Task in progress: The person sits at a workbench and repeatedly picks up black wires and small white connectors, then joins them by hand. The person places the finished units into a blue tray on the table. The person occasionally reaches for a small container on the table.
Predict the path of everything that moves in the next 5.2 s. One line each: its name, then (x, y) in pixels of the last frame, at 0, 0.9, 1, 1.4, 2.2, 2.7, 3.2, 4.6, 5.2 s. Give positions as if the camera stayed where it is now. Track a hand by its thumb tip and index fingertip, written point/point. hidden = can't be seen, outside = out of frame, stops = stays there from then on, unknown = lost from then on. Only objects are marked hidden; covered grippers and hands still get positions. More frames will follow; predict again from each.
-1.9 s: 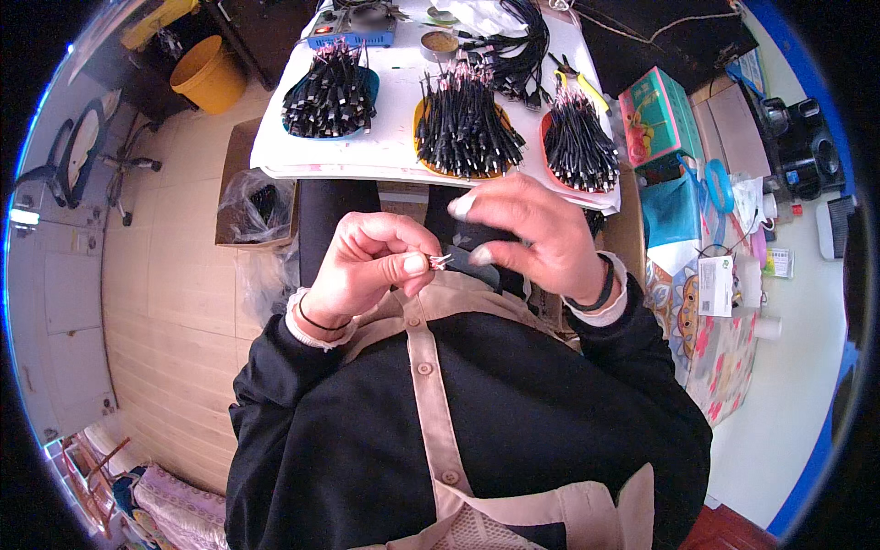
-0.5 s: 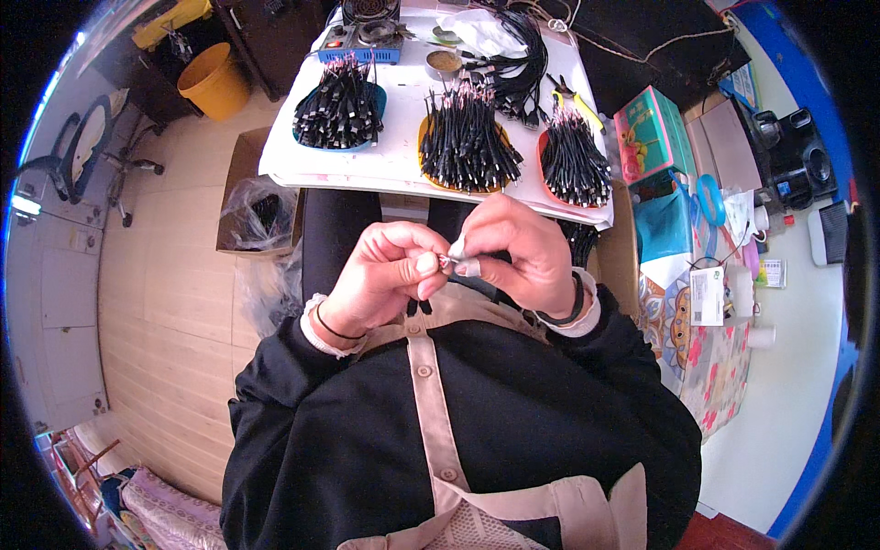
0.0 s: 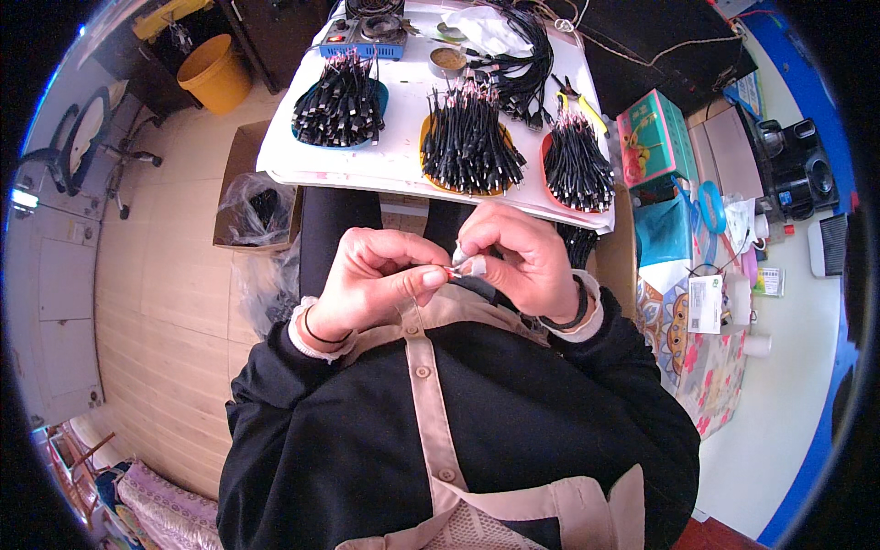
black multi-head cable bundle: (448, 271) (426, 187) (427, 177) (451, 156) (360, 162) (356, 185) (363, 138) (328, 172) (416, 152)
left hand: (438, 280)/(448, 272) (420, 197)/(423, 188) (422, 186)/(429, 184) (442, 160)/(447, 153) (439, 73)/(435, 69) (443, 76)/(438, 77) (417, 33)/(413, 30) (371, 24)/(367, 21) (423, 55)/(444, 61)
right hand: (463, 275)/(463, 256) (461, 194)/(458, 157) (457, 188)/(446, 156) (485, 143)/(481, 117) (501, 171)/(496, 161) (503, 171)/(497, 162) (490, 185)/(482, 174) (490, 188)/(482, 177) (404, 197)/(401, 151)

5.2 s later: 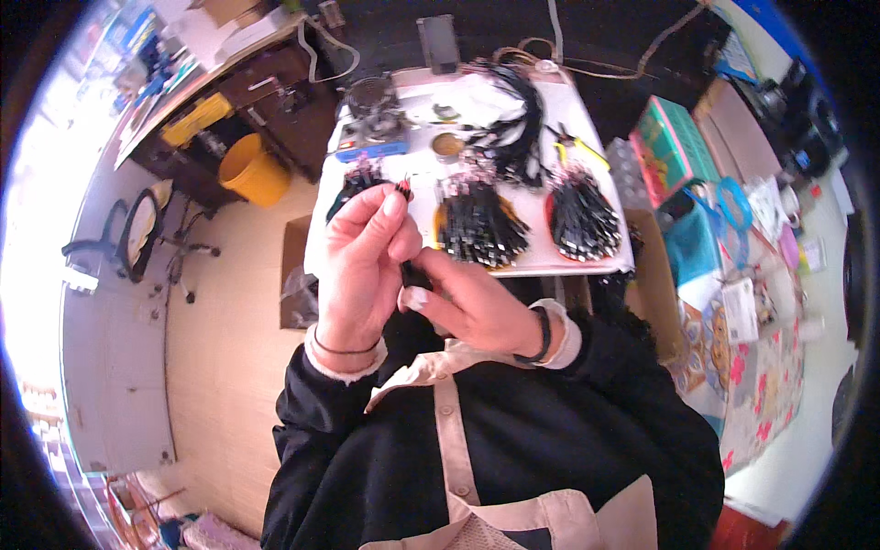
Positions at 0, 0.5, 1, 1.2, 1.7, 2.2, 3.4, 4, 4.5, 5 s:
black multi-head cable bundle: (407, 268) (767, 288) hidden hidden hidden hidden hidden hidden hidden hidden
short black cable with silver plug: hidden hidden hidden hidden (354, 187) (325, 185) (451, 281) (467, 284) (458, 327) (473, 302)
short black cable with small plug: hidden hidden hidden hidden hidden hidden (463, 280) (472, 282) (462, 325) (477, 299)
left hand: (388, 195)/(407, 193) (445, 285)/(453, 285) (376, 248)/(382, 243) (348, 181)/(340, 187) (352, 167)/(344, 171) (305, 166)/(313, 162) (442, 255)/(457, 245) (465, 287)/(475, 283) (465, 301)/(474, 302) (472, 302)/(481, 296)
right hand: (407, 301)/(403, 262) (772, 292)/(760, 279) (616, 251)/(622, 259) (655, 248)/(653, 247) (670, 228)/(669, 219) (567, 208)/(565, 203) (472, 298)/(479, 292) (483, 277)/(479, 267) (485, 293)/(478, 279) (488, 282)/(478, 279)

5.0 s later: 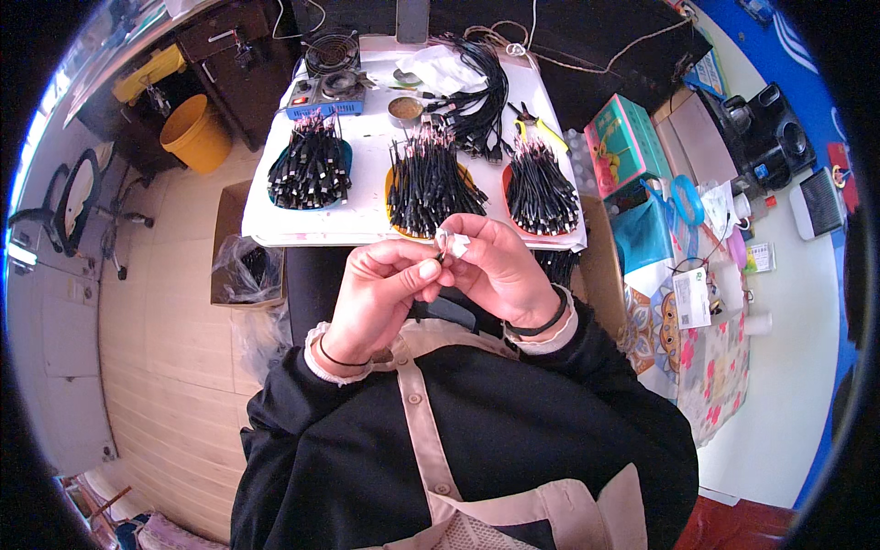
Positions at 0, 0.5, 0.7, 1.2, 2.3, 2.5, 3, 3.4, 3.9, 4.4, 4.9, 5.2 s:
short black cable with silver plug: (436, 264) (439, 255) (431, 253) (418, 276) (422, 256) (423, 254) (429, 282) (436, 271) (392, 259) (375, 255) (332, 220) (297, 241)
short black cable with small plug: (440, 261) (444, 253) (434, 252) (421, 277) (425, 256) (426, 254) (432, 282) (439, 271) (395, 259) (378, 255) (335, 220) (300, 240)
short black cable with metal plug: hidden hidden hidden (538, 183) (429, 248) (428, 248) (432, 278) (439, 269) (395, 256) (379, 253) (336, 223) (302, 243)
long black USB cable: hidden hidden hidden hidden hidden hidden hidden hidden hidden (506, 87) (481, 127) (328, 269)
left hand: (435, 265)/(444, 258) (441, 258)/(448, 257) (437, 244)/(444, 246) (433, 244)/(442, 246) (422, 222)/(429, 215) (426, 225)/(432, 218) (430, 241)/(443, 239) (436, 274)/(447, 278) (396, 238)/(406, 246) (378, 224)/(391, 229) (314, 167)/(342, 158) (248, 178)/(272, 162)
right hand: (454, 242)/(442, 239) (525, 187)/(524, 184) (564, 166)/(568, 164) (543, 171)/(552, 176) (442, 252)/(442, 242) (457, 223)/(457, 205) (458, 225)/(446, 220) (448, 248)/(427, 246) (510, 91)/(517, 101) (508, 69)/(512, 76) (493, 74)/(490, 75) (367, 304)/(369, 293)

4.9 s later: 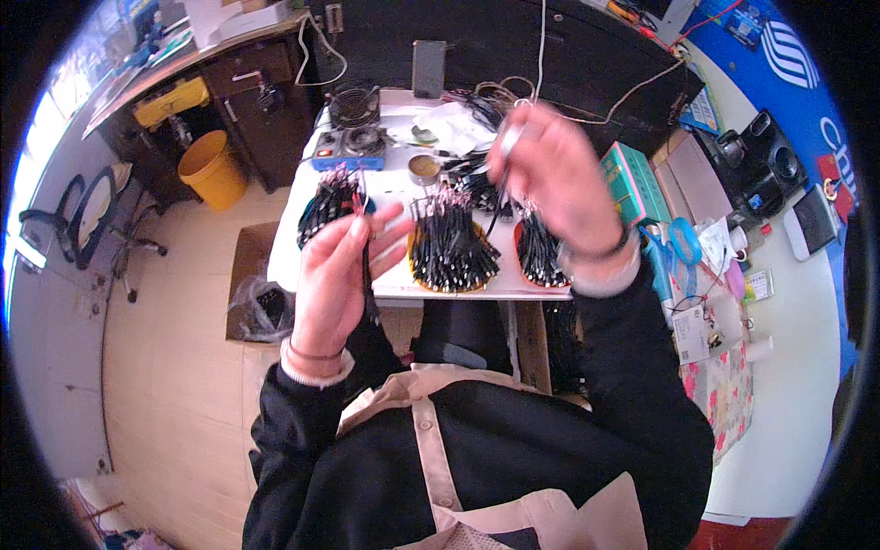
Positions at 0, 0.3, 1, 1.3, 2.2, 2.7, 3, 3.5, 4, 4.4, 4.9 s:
short black cable with silver plug: (367, 275) (338, 293) (400, 341) (396, 338) (415, 351) (414, 358) stops
short black cable with small plug: (370, 275) (341, 292) (403, 341) (399, 337) (416, 350) (415, 358) stops
short black cable with metal plug: (371, 278) (343, 295) (402, 343) (397, 340) (415, 353) (414, 361) stops
long black USB cable: (500, 195) (362, 319) (420, 295) (403, 321) (415, 363) (408, 374) (406, 375) (407, 372) (403, 371) (404, 379) (404, 369)
left hand: (352, 226)/(377, 219) (294, 232)/(317, 220) (402, 306)/(420, 306) (401, 287)/(419, 281) (418, 304)/(436, 309) (431, 323)/(446, 323) (431, 324)/(445, 326) (434, 324)/(445, 326) (432, 321)/(443, 329) (432, 324)/(444, 333) (427, 318)/(437, 325)
right hand: (511, 147)/(508, 147) (394, 351)/(395, 340) (438, 252)/(432, 247) (430, 274)/(428, 264) (453, 281)/(441, 282) (445, 296)/(427, 294) (446, 305)/(423, 293) (443, 303)/(424, 283) (437, 309)/(425, 281) (437, 310)/(422, 289) (437, 290)/(440, 292)

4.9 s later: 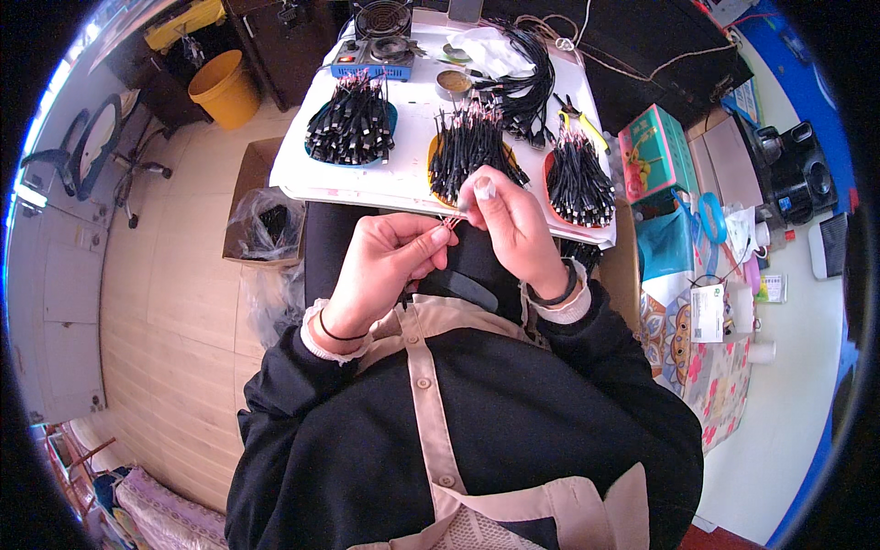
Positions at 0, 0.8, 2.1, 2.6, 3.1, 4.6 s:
short black cable with silver plug: (417, 275) (447, 256) (450, 266) (434, 276) (440, 276) (445, 278)
short black cable with small plug: (418, 275) (448, 256) (451, 266) (435, 276) (441, 276) (446, 278)
short black cable with metal plug: (417, 278) (447, 257) (450, 268) (434, 277) (440, 277) (445, 280)
long black USB cable: (410, 289) (445, 258) (448, 269) (434, 277) (438, 277) (444, 279)
left hand: (444, 232)/(454, 243) (443, 257)/(449, 267) (444, 272)/(447, 275) (427, 277)/(435, 278) (433, 278)/(438, 277) (439, 277)/(446, 273)
right hand: (460, 200)/(462, 205) (475, 260)/(464, 239) (476, 271)/(475, 250) (453, 279)/(447, 254) (471, 275)/(466, 261) (468, 277)/(458, 274)

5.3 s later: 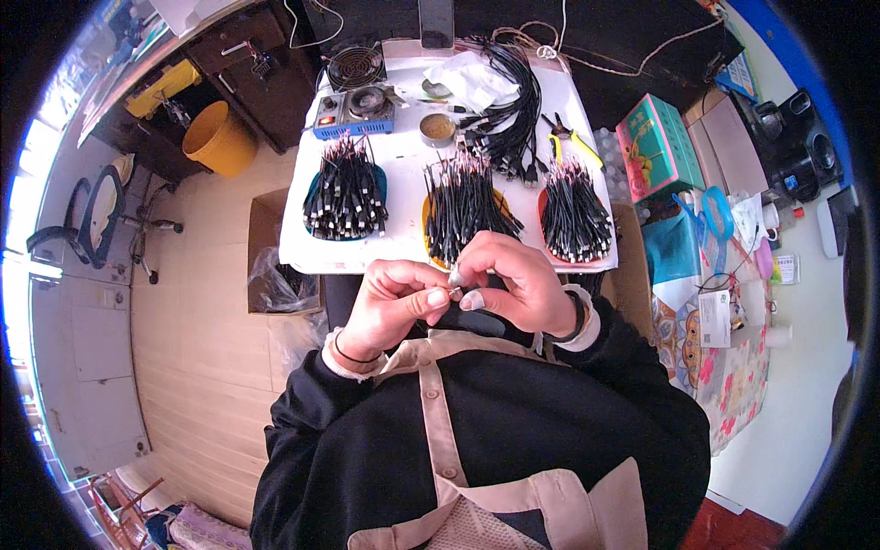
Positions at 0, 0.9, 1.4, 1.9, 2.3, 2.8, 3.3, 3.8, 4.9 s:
short black cable with silver plug: (451, 293) (382, 226) (366, 248) (371, 244) (370, 241) (361, 251) (362, 244) (442, 259) hidden
short black cable with small plug: (452, 293) (382, 226) (366, 248) (371, 244) (370, 241) (361, 251) (362, 244) (443, 259) hidden
short black cable with metal plug: (451, 294) (382, 226) (366, 248) (371, 244) (370, 241) (361, 251) (362, 244) (443, 262) hidden
long black USB cable: (450, 294) (385, 244) (372, 265) (375, 261) (377, 258) (368, 268) (373, 259) (441, 277) hidden
left hand: (443, 298)/(451, 295) (437, 126)/(433, 125) (426, 132)/(421, 131) (425, 128)/(418, 126) (374, 108)/(367, 107) (346, 106)/(344, 106) (354, 102)/(350, 100) (439, 206)/(455, 202) (316, 172)/(309, 178)
right hand: (464, 294)/(469, 280) (491, 240)/(495, 244) (503, 238)/(511, 245) (505, 241)/(512, 248) (487, 263)/(495, 265) (485, 263)/(492, 262) (485, 262)/(494, 264) (435, 302)/(425, 277) (623, 239)/(624, 236)

